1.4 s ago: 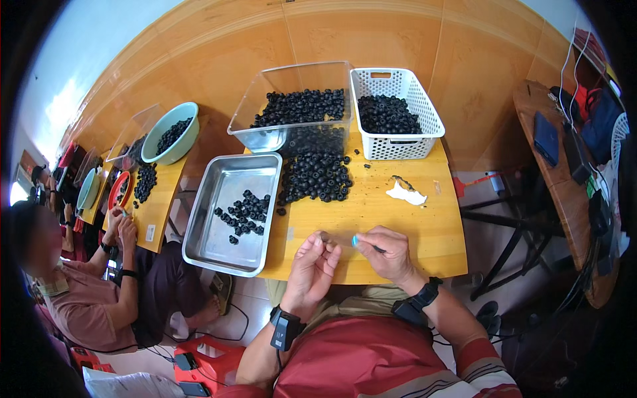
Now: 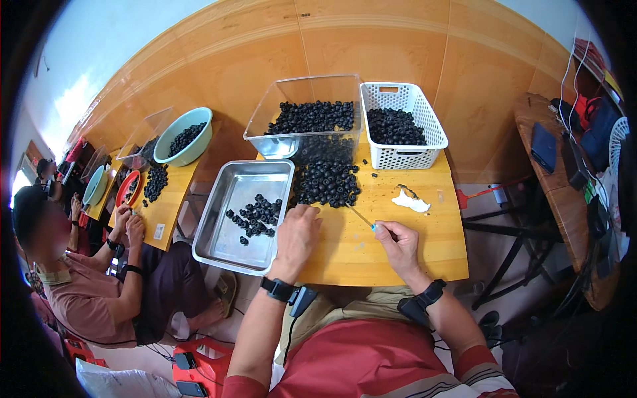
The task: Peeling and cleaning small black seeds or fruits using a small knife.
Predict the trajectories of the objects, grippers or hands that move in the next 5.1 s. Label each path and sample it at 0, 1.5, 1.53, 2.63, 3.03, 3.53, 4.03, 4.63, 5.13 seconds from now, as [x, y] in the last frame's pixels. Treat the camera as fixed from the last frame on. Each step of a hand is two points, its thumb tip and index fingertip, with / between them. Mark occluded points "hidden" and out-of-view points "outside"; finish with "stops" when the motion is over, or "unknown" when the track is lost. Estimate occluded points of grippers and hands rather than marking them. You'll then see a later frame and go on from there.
small knife with blue handle: [371, 225] [369, 228] [368, 228] [359, 241] [363, 235] stops
small black fruit: hidden [325, 224] [325, 224] [331, 233] [327, 237] hidden hidden hidden hidden
left hand: [318, 221]/[316, 212] [319, 227]/[322, 218] [319, 227]/[322, 218] [325, 238]/[330, 230] [321, 242]/[323, 233] [273, 225]/[268, 219] [320, 244]/[318, 226] [329, 232]/[318, 217] [330, 239]/[336, 228]
right hand: [378, 229]/[375, 226] [375, 231]/[373, 230] [375, 232]/[373, 230] [365, 244]/[366, 238] [371, 238]/[369, 233] stops

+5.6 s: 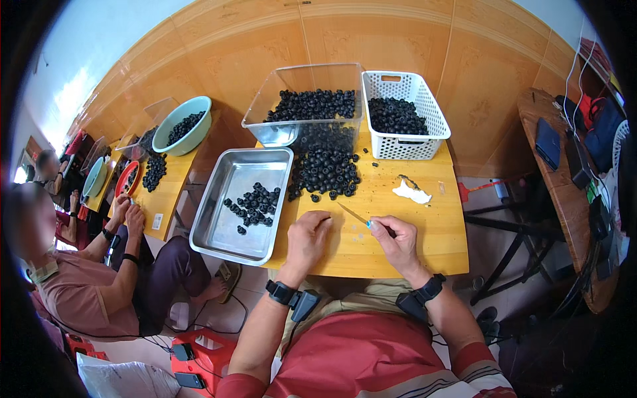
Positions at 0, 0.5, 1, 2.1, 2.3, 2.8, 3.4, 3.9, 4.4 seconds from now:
small knife with blue handle: [366, 223] [368, 221] [369, 220] [360, 230] [358, 232] [356, 233] [363, 224] [360, 230] [356, 235]
small black fruit: hidden [325, 215] [326, 220] [335, 222] [335, 221] [334, 223] [336, 229] [328, 228] [330, 230]
left hand: [329, 222]/[328, 217] [316, 216]/[322, 214] [320, 221]/[321, 212] [328, 227]/[331, 220] [328, 227]/[331, 222] [327, 229]/[330, 222] [328, 232]/[330, 225] [321, 232]/[322, 224] [323, 234]/[325, 226]
right hand: [373, 226]/[371, 223] [374, 224]/[371, 221] [374, 223]/[372, 222] [366, 233]/[366, 227] [363, 235]/[365, 229] [361, 238]/[364, 230] [368, 230]/[368, 224] [366, 234]/[366, 228] [361, 240]/[362, 232]

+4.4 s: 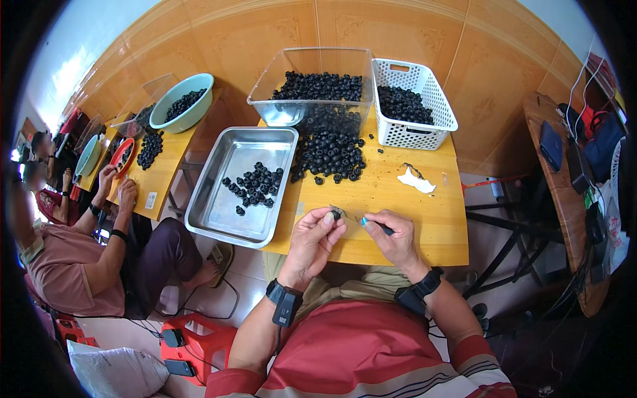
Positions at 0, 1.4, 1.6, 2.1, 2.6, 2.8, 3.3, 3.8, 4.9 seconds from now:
small knife with blue handle: [361, 220] [372, 207] [369, 208] stops
left hand: [327, 218]/[330, 209] [336, 218]/[336, 207] [338, 219]/[338, 210] [341, 223]/[342, 213] [338, 225]/[339, 217] [334, 220]/[335, 213] [331, 224]/[332, 215] stops
right hand: [366, 226]/[367, 217] [372, 213]/[373, 208] [368, 216]/[372, 205] [369, 214]/[372, 207] [368, 214]/[370, 210] [368, 213]/[370, 208] [365, 214]/[365, 210] [365, 213]/[365, 210] [370, 215]/[368, 216]

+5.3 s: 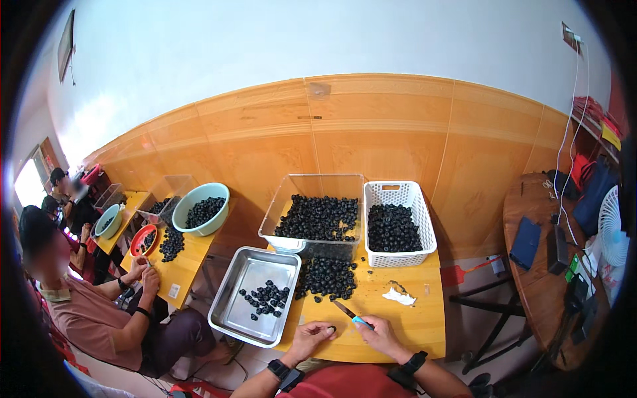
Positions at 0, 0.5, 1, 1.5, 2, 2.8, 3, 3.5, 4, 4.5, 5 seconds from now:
small knife with blue handle: [354, 317] [354, 325] [358, 325] [349, 315] [341, 310] [335, 324] [333, 326] [350, 308] [347, 314] [365, 315] [371, 315]
small black fruit: [331, 328] [335, 329] [332, 325] [325, 313] [314, 303] [315, 311] [313, 314] [305, 329] [299, 327] [286, 328] [273, 328]
left hand: [329, 330]/[332, 326] [330, 331]/[334, 326] [325, 327]/[328, 323] [314, 316]/[318, 309] [302, 306]/[309, 297] [301, 316]/[307, 308] [300, 320]/[306, 311] [293, 331]/[298, 325] [288, 329]/[292, 323] [271, 310]/[266, 303] [317, 301]/[317, 300]
right hand: [358, 326]/[357, 324] [359, 330]/[359, 326] [363, 330]/[363, 324] [352, 323]/[353, 314] [346, 316]/[346, 306] [340, 330]/[339, 321] [338, 331]/[338, 323] [352, 314]/[354, 305] [350, 320]/[351, 311] [368, 320]/[368, 313] [373, 319]/[373, 314]

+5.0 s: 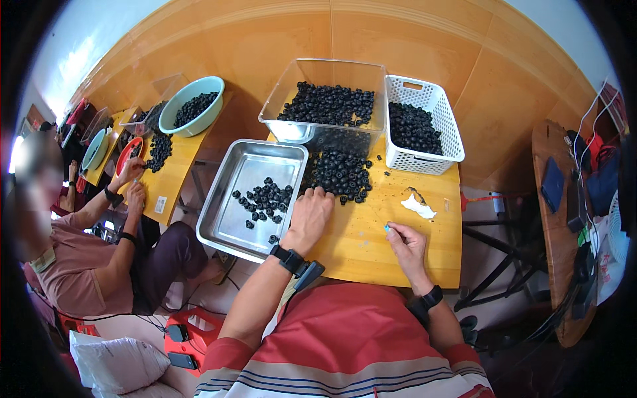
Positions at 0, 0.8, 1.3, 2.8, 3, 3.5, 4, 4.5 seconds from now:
small knife with blue handle: [386, 227] [386, 228] [378, 233] [368, 246] [385, 228] stops
small black fruit: hidden [344, 219] [345, 221] [344, 230] [346, 244] [269, 214] [271, 227] [271, 227]
left hand: [324, 205]/[324, 203] [345, 224]/[346, 219] [336, 223]/[342, 215] [335, 235]/[342, 226] [335, 241]/[343, 235] [269, 221]/[266, 213] [344, 208]/[340, 203] [346, 214]/[347, 206]
right hand: [389, 232]/[388, 226] [388, 232]/[386, 226] [382, 236]/[380, 230] [372, 253]/[375, 243] [383, 240]/[387, 231] [383, 236]/[384, 229] stops

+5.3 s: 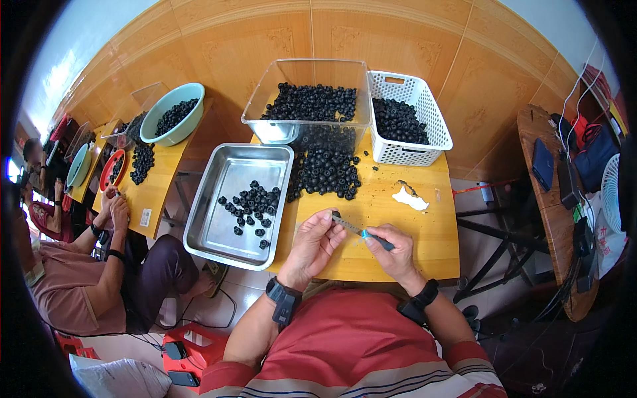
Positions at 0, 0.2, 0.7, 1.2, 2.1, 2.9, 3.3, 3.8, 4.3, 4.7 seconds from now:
small knife with blue handle: [362, 233] [363, 235] [365, 238] [365, 239] [374, 223] stops
small black fruit: [335, 215] [336, 218] [337, 222] [334, 224] hidden hidden [262, 245] stops
small black fruit: hidden hidden hidden hidden hidden hidden hidden [328, 211] [333, 214] [339, 220]
left hand: [325, 216]/[334, 210] [327, 219]/[335, 214] [328, 222]/[336, 218] [327, 225]/[334, 221] [265, 219]/[261, 212] [300, 203]/[300, 199] [304, 208]/[304, 202] [318, 220]/[320, 215] [332, 221]/[328, 215] [336, 227]/[337, 217]
right hand: [368, 240]/[368, 230] [368, 241]/[369, 232] [368, 245]/[371, 235] [368, 245]/[371, 236] [378, 230]/[378, 224] stops

